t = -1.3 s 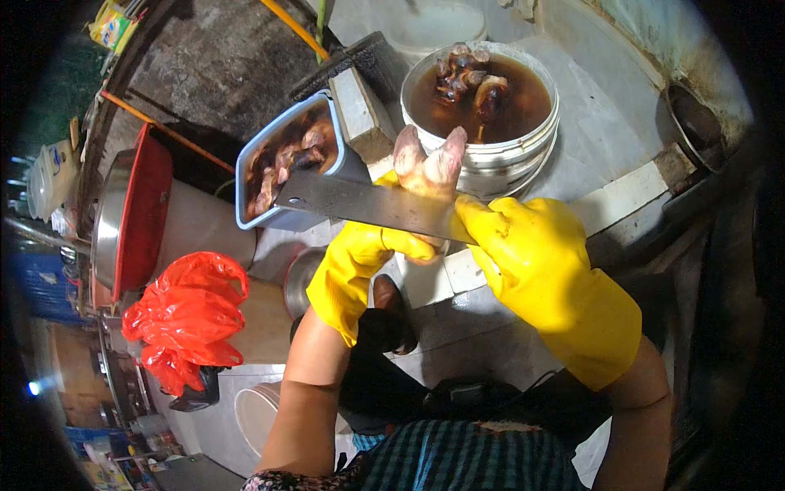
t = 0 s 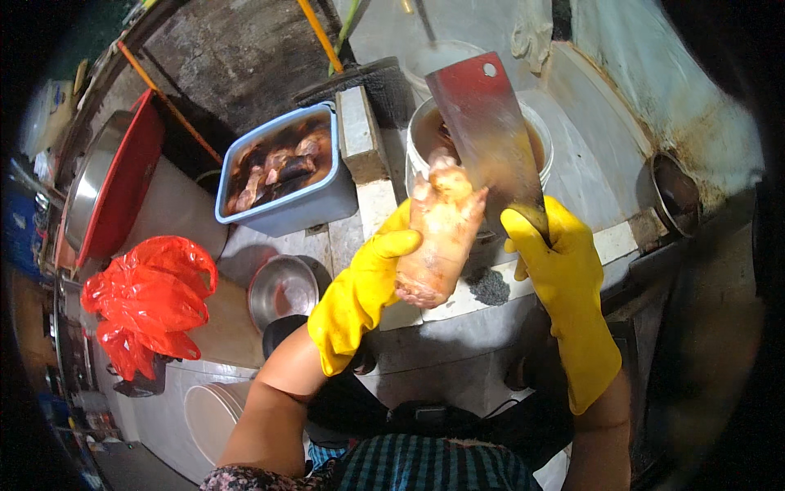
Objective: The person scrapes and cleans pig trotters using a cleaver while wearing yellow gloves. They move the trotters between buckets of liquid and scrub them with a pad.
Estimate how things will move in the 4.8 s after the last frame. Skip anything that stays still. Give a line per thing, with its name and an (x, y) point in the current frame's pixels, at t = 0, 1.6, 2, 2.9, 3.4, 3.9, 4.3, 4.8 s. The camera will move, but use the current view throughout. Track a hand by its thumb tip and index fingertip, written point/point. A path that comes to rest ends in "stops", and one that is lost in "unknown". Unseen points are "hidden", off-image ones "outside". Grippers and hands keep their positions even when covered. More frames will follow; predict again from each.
steel cleaver with dark handle: (491, 145) (478, 159) (426, 216) (426, 219) (435, 216) (549, 142) (465, 147) (467, 113)
pale scraped pig trotter: (439, 233) (459, 257) (454, 246) (453, 238) (451, 243) (436, 228) (310, 157) (286, 153)
left hand: (409, 227)/(448, 200) (473, 249)/(477, 246) (468, 282)/(471, 232) (450, 288)/(448, 231) (455, 288)/(447, 232) (448, 259)/(446, 209) (284, 147)/(309, 129) (260, 157)/(310, 122)
right hand: (512, 215)/(513, 223) (509, 228)/(511, 226) (494, 259)/(487, 229) (487, 260)/(483, 237) (492, 260)/(490, 243) (546, 192)/(545, 188) (501, 164)/(498, 146) (501, 143)/(505, 125)

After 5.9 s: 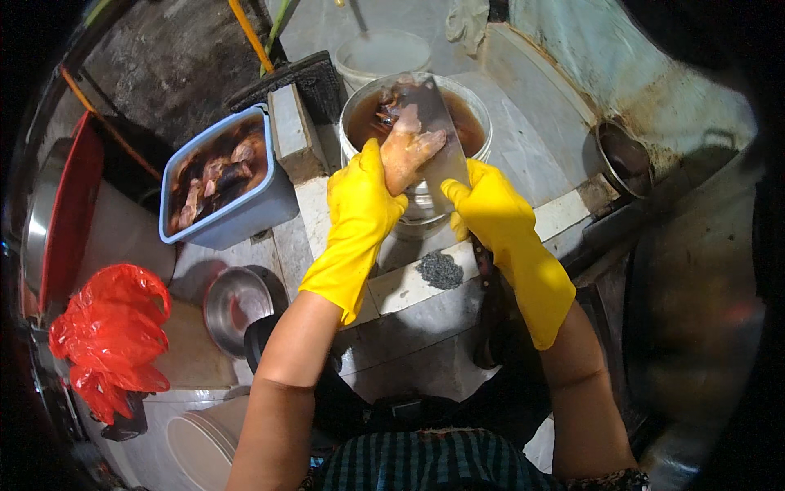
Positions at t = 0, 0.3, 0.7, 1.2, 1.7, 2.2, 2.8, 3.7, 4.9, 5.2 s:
steel cleaver with dark handle: (445, 153) (463, 150) (445, 156) (455, 144) (446, 146) (472, 115) (483, 93) (353, 179) (381, 135) (387, 146)
pale scraped pig trotter: (405, 150) (407, 144) (405, 150) (393, 143) (389, 143) (407, 154) (430, 184) (397, 193) (367, 203) (362, 205)
left hand: (395, 192)/(374, 143) (403, 190)/(372, 138) (404, 194)/(376, 147) (408, 191)/(373, 148) (403, 195)/(368, 147) (426, 213)/(400, 152) (428, 195)/(447, 184) (396, 224)/(386, 175) (394, 227)/(370, 167) (390, 215)/(368, 165)
right hand: (449, 182)/(447, 180) (458, 174)/(453, 173) (442, 184)/(440, 184) (449, 176)/(443, 177) (451, 175)/(445, 180) (469, 160)/(472, 167) (465, 175)/(468, 148) (421, 236)/(417, 224) (419, 217)/(414, 210) (415, 221)/(413, 227)

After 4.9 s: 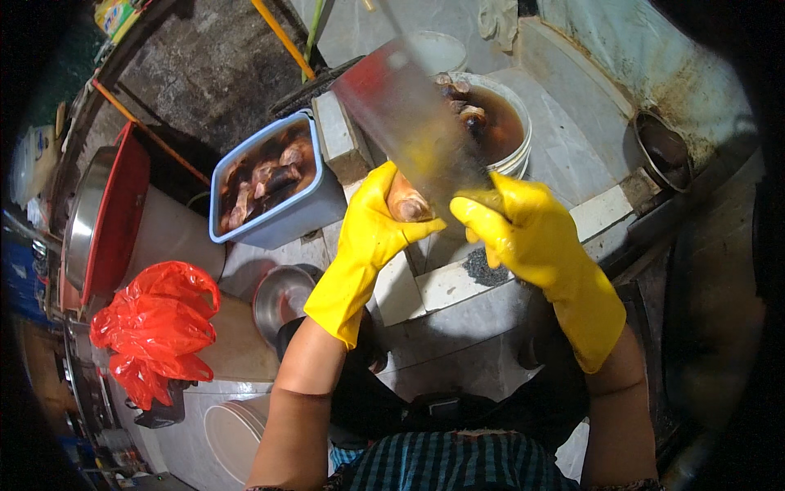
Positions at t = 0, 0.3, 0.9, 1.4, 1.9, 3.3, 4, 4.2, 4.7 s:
steel cleaver with dark handle: (420, 135) (427, 145) (418, 153) (422, 136) (470, 124) (428, 126) (442, 90) (426, 98) (448, 91)
pale scraped pig trotter: (412, 200) (407, 203) (418, 211) (422, 204) (419, 175) (298, 162) (354, 160) (415, 196) (436, 204)
left hand: (438, 223)/(413, 166) (435, 212)/(411, 165) (439, 211)/(428, 171) (457, 232)/(449, 181) (460, 218)/(444, 168) (307, 180)/(315, 153) (386, 193)/(370, 156) (425, 210)/(427, 192) (435, 198)/(448, 198)
right hand: (459, 211)/(454, 204) (455, 215)/(455, 222) (457, 218)/(457, 219) (463, 221)/(463, 190) (474, 179)/(460, 184) (465, 153)/(461, 133) (466, 133)/(467, 129) (444, 152)/(440, 147) (454, 148)/(451, 148)

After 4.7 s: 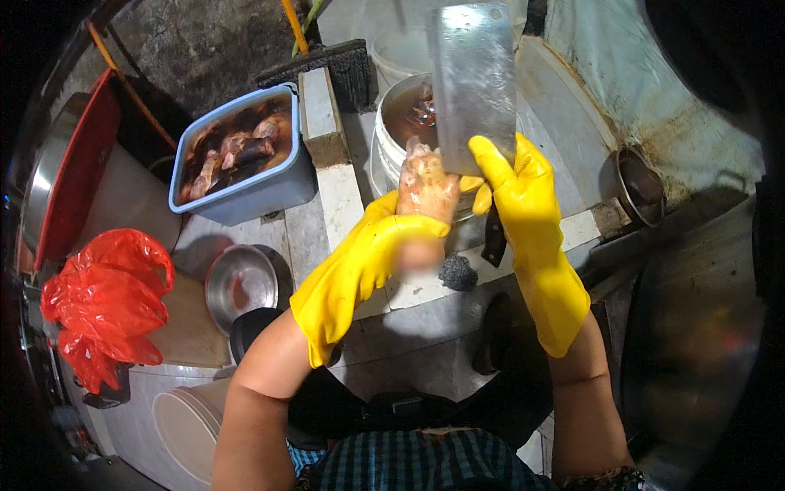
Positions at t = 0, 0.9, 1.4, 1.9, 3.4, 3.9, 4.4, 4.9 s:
steel cleaver with dark handle: (475, 93) (420, 140) (522, 91) (454, 153) (521, 94) (533, 67) (493, 103) (493, 130)
pale scraped pig trotter: (426, 203) (414, 189) (433, 171) (426, 190) (485, 181) (450, 169) (412, 148) (411, 167)
left hand: (427, 196)/(438, 198) (421, 209)/(394, 160) (386, 181)/(400, 131) (386, 191)/(398, 141) (488, 181)/(463, 132) (487, 207)/(438, 127) (426, 186)/(381, 103) (445, 216)/(414, 121)
right hand: (469, 151)/(463, 150) (475, 193)/(474, 184) (525, 151)/(522, 147) (514, 210)/(518, 195) (507, 154)/(499, 134) (520, 139)/(516, 133) (497, 160)/(482, 161) (504, 171)/(482, 188)

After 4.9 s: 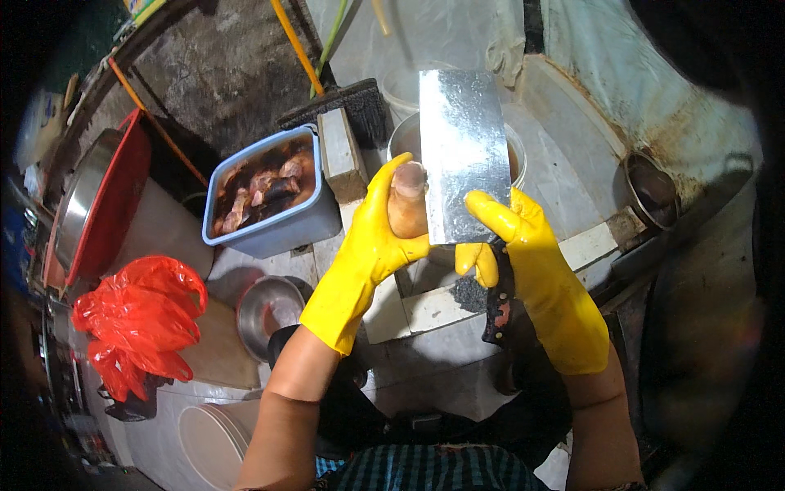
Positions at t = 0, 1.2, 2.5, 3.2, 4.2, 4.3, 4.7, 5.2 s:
steel cleaver with dark handle: (466, 160) (463, 147) (417, 199) (414, 195) (408, 184) (412, 195) (430, 164) (464, 142)
pale scraped pig trotter: (408, 200) (401, 196) (376, 248) (368, 242) (370, 230) (370, 227) (386, 222) (377, 204)
left hand: (442, 241)/(408, 158) (418, 226)/(377, 144) (399, 241)/(369, 182) (391, 228)/(355, 163) (360, 191)/(379, 168) (377, 205)/(379, 166) (412, 246)/(382, 159) (383, 232)/(362, 156)
right hand: (479, 196)/(462, 213) (479, 201)/(466, 209) (462, 259)/(450, 272) (453, 267)/(453, 282) (442, 262)/(434, 275) (452, 258)/(437, 271) (467, 242)/(466, 252) (481, 213)/(474, 213)

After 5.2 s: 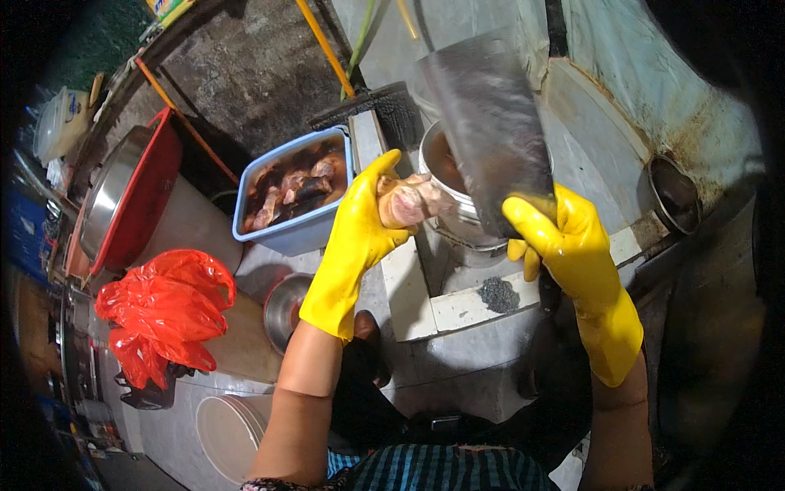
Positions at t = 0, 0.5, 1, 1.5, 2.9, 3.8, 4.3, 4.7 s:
steel cleaver with dark handle: (493, 141) (460, 169) (436, 185) (468, 178) (475, 166) (598, 150) (584, 151) (535, 136)
pale scraped pig trotter: (408, 201) (408, 202) (428, 208) (417, 202) (432, 211) (521, 182) (471, 164) (417, 148)
left hand: (414, 229)/(395, 155) (429, 224)/(394, 153) (419, 226)/(405, 173) (431, 226)/(398, 160) (451, 237)/(420, 187) (518, 189)/(505, 166) (518, 198)/(518, 184) (433, 138)/(439, 135)
right hand: (510, 208)/(502, 210) (481, 235)/(478, 241) (484, 236)/(490, 222) (482, 242)/(487, 256) (496, 215)/(501, 214) (593, 181)/(588, 181) (581, 188)/(575, 186) (552, 160)/(555, 169)

